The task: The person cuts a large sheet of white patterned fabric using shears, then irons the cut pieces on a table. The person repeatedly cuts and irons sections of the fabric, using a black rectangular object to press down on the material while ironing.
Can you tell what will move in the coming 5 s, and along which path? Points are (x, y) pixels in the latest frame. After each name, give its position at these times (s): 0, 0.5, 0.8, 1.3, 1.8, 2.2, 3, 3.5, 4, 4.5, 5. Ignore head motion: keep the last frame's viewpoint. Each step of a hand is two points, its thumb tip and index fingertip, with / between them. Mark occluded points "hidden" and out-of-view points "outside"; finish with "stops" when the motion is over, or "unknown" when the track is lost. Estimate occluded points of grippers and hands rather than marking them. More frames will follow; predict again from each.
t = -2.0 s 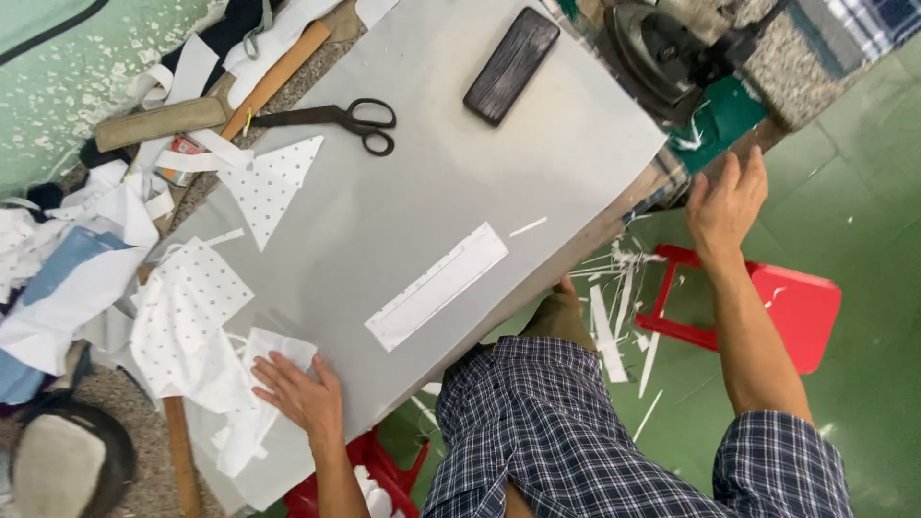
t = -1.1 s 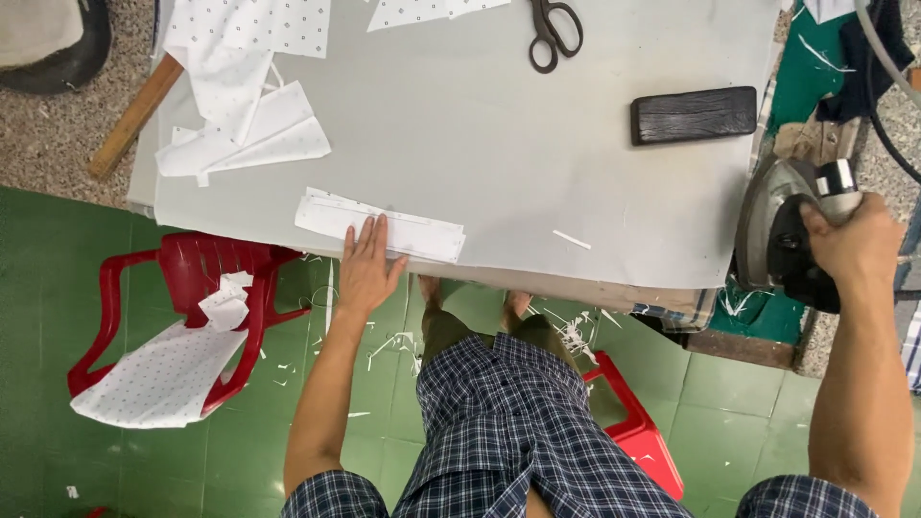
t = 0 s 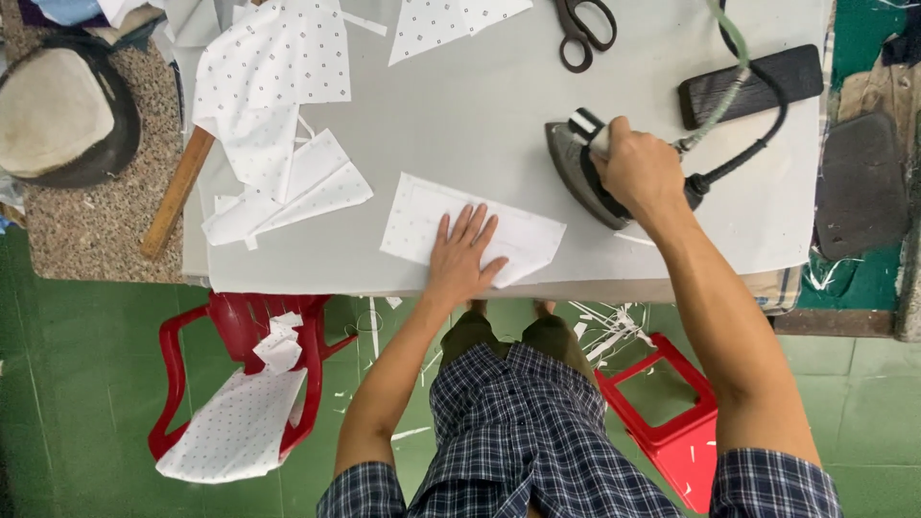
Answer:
black steam iron: (607, 170) (701, 166) (697, 160) (599, 185) (452, 164) (498, 179) (616, 152) (624, 147) stops
white patterned fabric cuff piece: (472, 230) (475, 204) (455, 226) (469, 223) stops
left hand: (507, 255)/(497, 214) (507, 233)/(495, 197) (494, 260)/(476, 220) (375, 225)/(341, 201) (363, 224)/(321, 205) (355, 230)/(315, 209) (573, 283)/(549, 237) (477, 236)/(463, 200) (477, 237)/(462, 200) (497, 244)/(482, 210) (515, 249)/(506, 218)
right hand: (600, 157)/(622, 140) (702, 215)/(744, 154) (753, 203)/(745, 159) (579, 187)/(587, 143) (415, 175)/(435, 151) (454, 187)/(483, 170) (574, 127)/(621, 118) (532, 298)/(526, 248) (668, 298)/(664, 276) (585, 228)/(583, 194) (612, 299)/(621, 273)

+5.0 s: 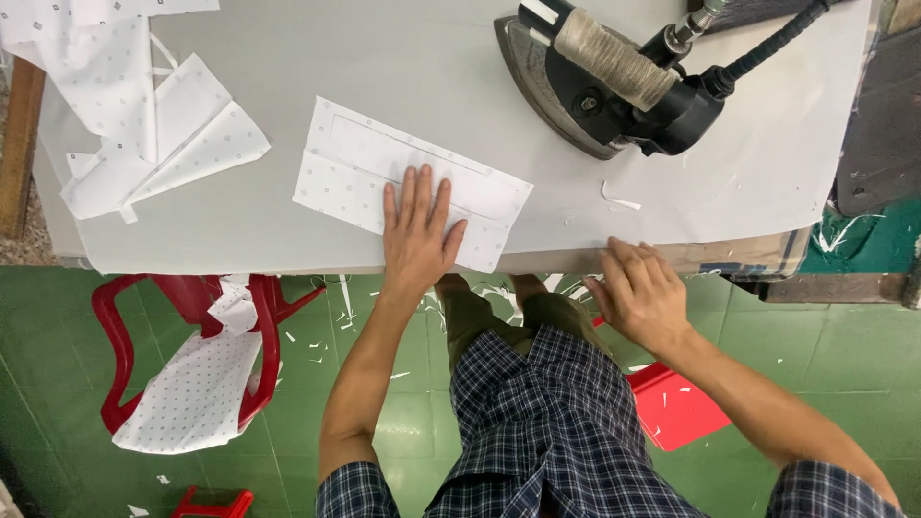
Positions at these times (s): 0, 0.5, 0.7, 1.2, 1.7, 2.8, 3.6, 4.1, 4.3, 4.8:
black steam iron: (607, 79) (607, 79) (607, 79) (599, 81) (612, 189) (600, 189) (571, 176) (543, 156) (540, 156) (513, 138)
left hand: (467, 220)/(453, 182) (486, 197)/(491, 177) (489, 199)/(504, 169) (501, 213)/(503, 188) (503, 219)/(503, 191) (480, 187)/(484, 167) (454, 177)/(458, 155) (446, 189)/(444, 168) (424, 160)/(428, 133) (428, 183)/(423, 158)
right hand: (583, 281)/(595, 250) (508, 210)/(506, 182) (509, 215)/(506, 193) (567, 57)/(587, 27) (578, 190)/(611, 151) (570, 216)/(583, 178) (544, 206)/(553, 167) (507, 191)/(526, 158) (506, 190)/(525, 158) (474, 166)/(494, 135)

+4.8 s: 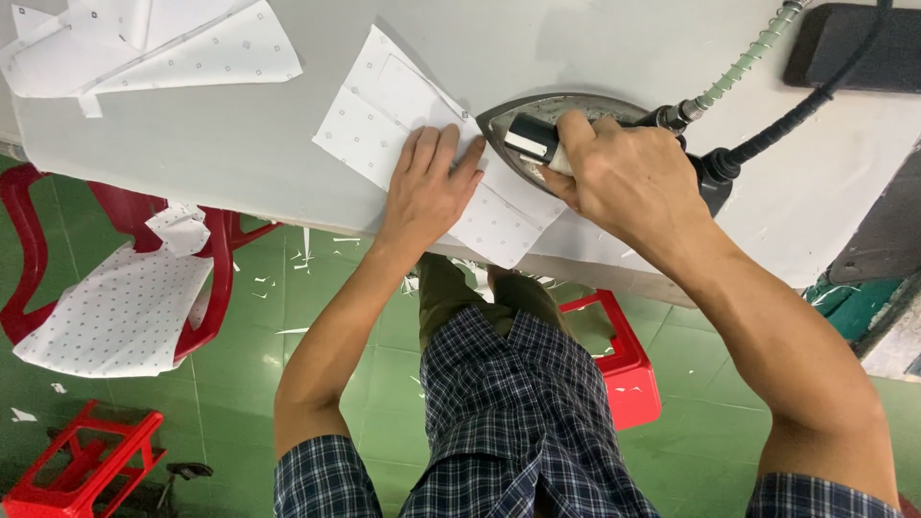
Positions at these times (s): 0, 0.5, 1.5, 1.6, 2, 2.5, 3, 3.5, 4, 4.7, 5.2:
black steam iron: (593, 147) (585, 145) (561, 111) (551, 112) (548, 116) (530, 108) (530, 108) (531, 112) (483, 66) (477, 68) (489, 74)
black rectangular pressing block: (861, 48) (861, 48) (861, 48) (861, 48) (861, 48) (861, 48) (861, 48) (861, 48) (861, 48) (861, 48) (757, 122)
white patterned fabric cuff piece: (437, 147) (437, 151) (447, 154) (438, 153) (441, 155) (444, 159) (447, 162) stops
left hand: (481, 167)/(482, 139) (458, 138)/(459, 107) (442, 133)/(435, 100) (442, 131)/(433, 100) (412, 93)/(424, 62) (405, 98)/(412, 75) (417, 120)/(413, 67) (418, 122)/(411, 70) (414, 121)/(401, 67) (770, 173)/(826, 113) (720, 186)/(743, 129)
right hand: (547, 168)/(580, 140) (544, 161)/(575, 132) (505, 126)/(551, 101) (498, 127)/(548, 103) (502, 132)/(541, 107) (488, 125)/(523, 97) (471, 132)/(510, 74) (539, 165)/(533, 82) (422, 77)/(465, 34) (398, 79)/(434, 60) (398, 87)/(429, 49)

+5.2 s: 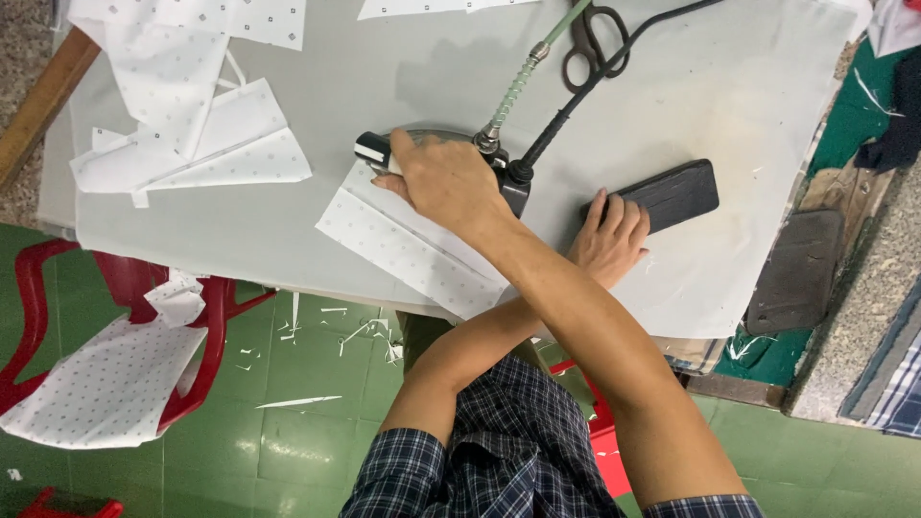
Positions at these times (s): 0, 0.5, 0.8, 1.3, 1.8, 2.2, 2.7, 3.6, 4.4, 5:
black steam iron: (449, 170) (446, 168) (444, 168) (441, 161) (438, 157) (509, 207) (637, 299) (654, 251) (642, 248) (526, 215)
black rectangular pressing block: (655, 201) (545, 318) (351, 257) (267, 187) (270, 178) (370, 157) (481, 224) (480, 204) (440, 124) (440, 124)
left hand: (642, 249)/(647, 206) (538, 339)/(550, 302) (361, 298)/(332, 254) (295, 208)/(252, 178) (310, 192)/(264, 163) (393, 184)/(388, 137) (467, 249)/(510, 215) (469, 230)/(509, 195) (488, 272)/(481, 257) (471, 275)/(466, 257)
right hand: (383, 178)/(406, 153) (392, 176)/(421, 156) (390, 167)/(420, 153) (389, 166)/(427, 138) (380, 164)/(418, 136) (449, 209)/(484, 183) (597, 292)/(635, 273) (638, 276)/(670, 249) (643, 222)/(658, 207) (471, 221)/(497, 197)

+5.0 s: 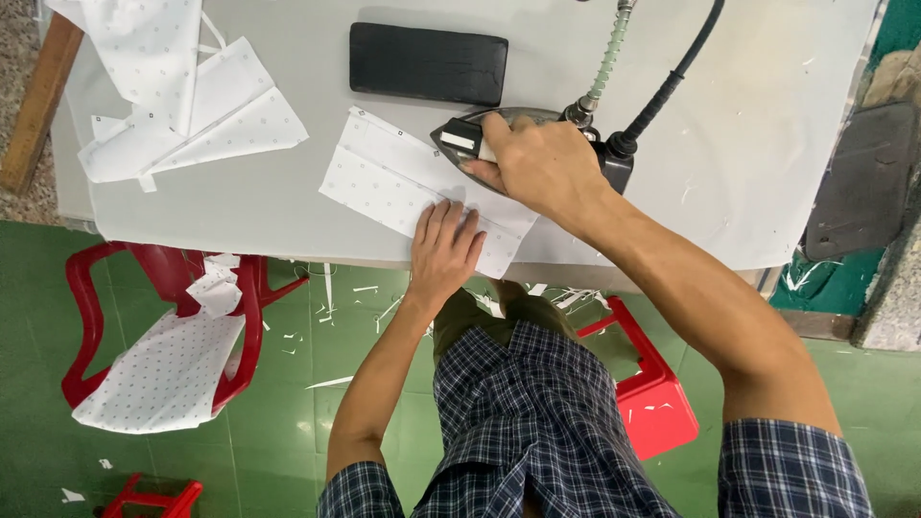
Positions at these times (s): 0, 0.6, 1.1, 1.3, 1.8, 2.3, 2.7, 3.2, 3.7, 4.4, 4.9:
black steam iron: (532, 151) (532, 165) (512, 146) (493, 142) (489, 135) (440, 109) (434, 111) (513, 159) (698, 211) (740, 169) (731, 163)
black rectangular pressing block: (427, 63) (425, 63) (270, 23) (270, 23) (270, 23) (267, 13) (228, 126) (361, 122) (498, 184) (454, 51) outside
white patterned fabric cuff piece: (429, 190) (432, 203) (427, 193) (426, 193) (430, 195) (434, 201) (434, 201) (434, 201) (434, 201) (434, 201) (435, 213)
left hand: (484, 230)/(476, 211) (416, 98)/(427, 46) (334, 140)/(327, 123) (344, 144)/(336, 125) (371, 147)/(362, 124) (314, 37)/outside (273, 140)/(225, 97) (399, 149)/(388, 93) (505, 216)/(537, 181) (462, 125)/(466, 95) (414, 198)/(401, 167)
right hand: (472, 165)/(499, 136) (471, 179)/(515, 156) (458, 160)/(490, 120) (445, 161)/(469, 120) (438, 156)/(461, 112) (381, 128)/(421, 96) (373, 127)/(411, 93) (460, 181)/(499, 149) (678, 197)/(718, 178) (717, 228)/(765, 176) (488, 214)/(495, 160)

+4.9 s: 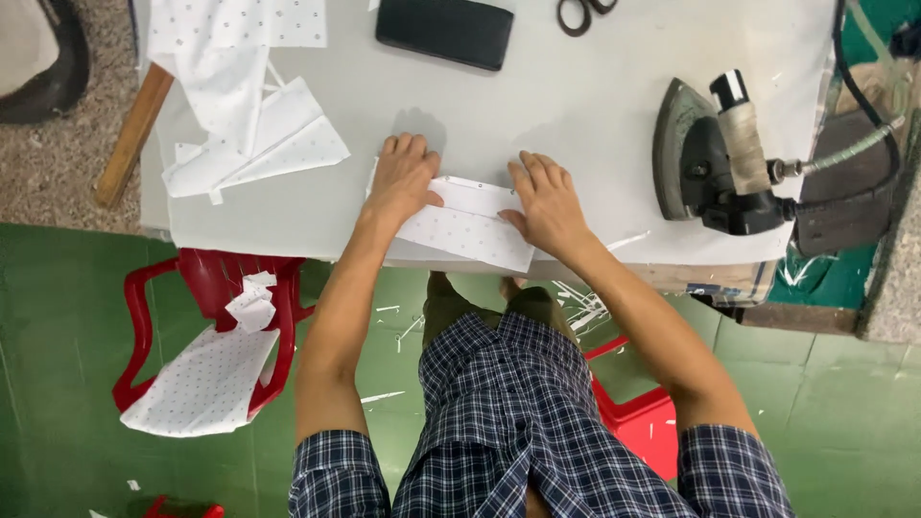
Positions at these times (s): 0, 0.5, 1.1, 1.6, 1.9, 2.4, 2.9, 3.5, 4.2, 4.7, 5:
black steam iron: (717, 158) (717, 158) (717, 158) (717, 158) (717, 158) (717, 158) (717, 158) (717, 158) (604, 175) (570, 199) (575, 204)
white patterned fabric cuff piece: (458, 216) (238, 122) (264, 90) stops
second white patterned fabric cuff piece: (263, 144) (263, 144) (473, 194) (491, 202) (485, 239) (454, 209) (448, 198) (457, 200) (444, 199) (438, 193) (434, 189)
left hand: (439, 202)/(428, 176) (212, 179)/(192, 172) (347, 144)/(334, 122) (466, 209)/(466, 186) (442, 262)/(435, 257) (401, 175)/(397, 158) (496, 216)/(516, 196) (517, 237)/(515, 212) (518, 235)/(517, 212) (517, 238)/(515, 213) (486, 211)/(488, 192)
right hand: (504, 213)/(510, 165) (358, 129)/(362, 102) (538, 241)/(548, 242) (508, 216)/(516, 179) (527, 249)/(539, 248) (500, 210)/(502, 209) (533, 230)/(536, 213) (715, 210)/(774, 174) (594, 160)/(615, 127) (541, 206)/(558, 179) (544, 222)/(557, 199)

